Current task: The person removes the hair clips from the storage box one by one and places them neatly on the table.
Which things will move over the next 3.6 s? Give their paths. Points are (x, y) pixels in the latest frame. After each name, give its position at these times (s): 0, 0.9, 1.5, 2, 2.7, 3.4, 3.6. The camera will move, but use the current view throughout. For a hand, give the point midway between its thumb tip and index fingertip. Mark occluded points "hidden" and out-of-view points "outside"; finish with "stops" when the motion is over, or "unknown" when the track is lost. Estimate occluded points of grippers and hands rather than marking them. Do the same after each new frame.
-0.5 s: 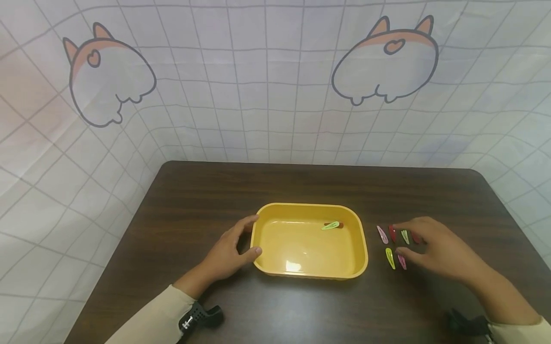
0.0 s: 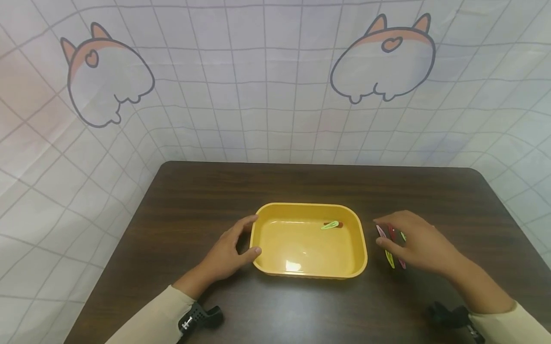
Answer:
light green hair clip: (331, 226) (331, 226) (331, 226) (331, 226) (326, 229) (321, 233) hidden
right hand: (370, 231) (345, 223) (331, 225) (323, 229) (321, 240) (320, 231) unknown

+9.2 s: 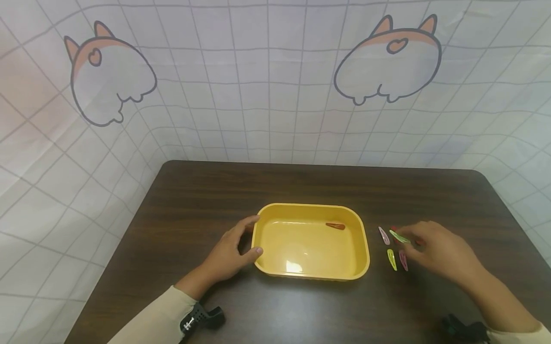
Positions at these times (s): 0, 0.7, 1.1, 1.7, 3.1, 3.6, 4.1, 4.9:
light green hair clip: (399, 237) (415, 247) (416, 253) (417, 256) stops
right hand: (393, 238) (409, 249) (412, 255) (411, 258) (411, 249) (390, 227) (374, 221) (346, 224)

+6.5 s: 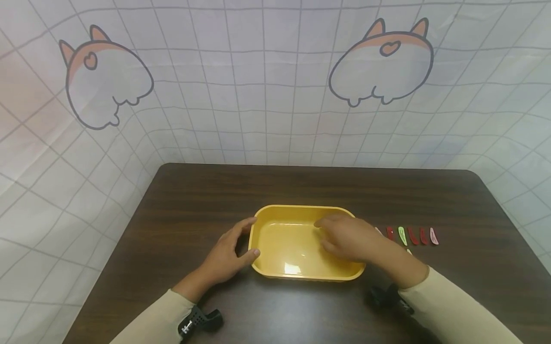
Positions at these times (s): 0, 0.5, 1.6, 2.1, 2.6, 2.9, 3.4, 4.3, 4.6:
dark red hair clip: hidden hidden (321, 240) (322, 239) (323, 239) (322, 239) (321, 237) (348, 235) (359, 232)
right hand: (317, 232) (316, 237) (320, 238) (318, 239) (318, 240) (319, 241) (319, 241) (343, 235) (353, 232)

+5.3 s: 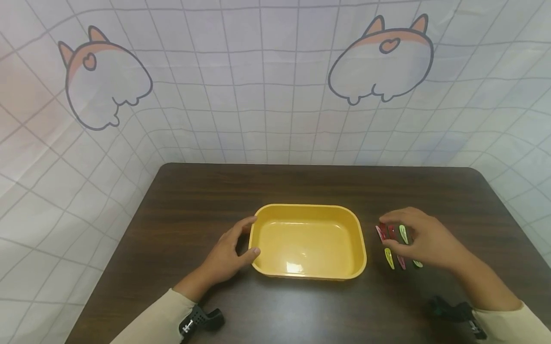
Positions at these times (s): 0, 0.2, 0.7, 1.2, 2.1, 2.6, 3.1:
dark red hair clip: (384, 231) (392, 232) (404, 232) (412, 237) (422, 252) (424, 255) hidden
right hand: (378, 232) (384, 232) (398, 232) (406, 237) (414, 250) (415, 253) unknown

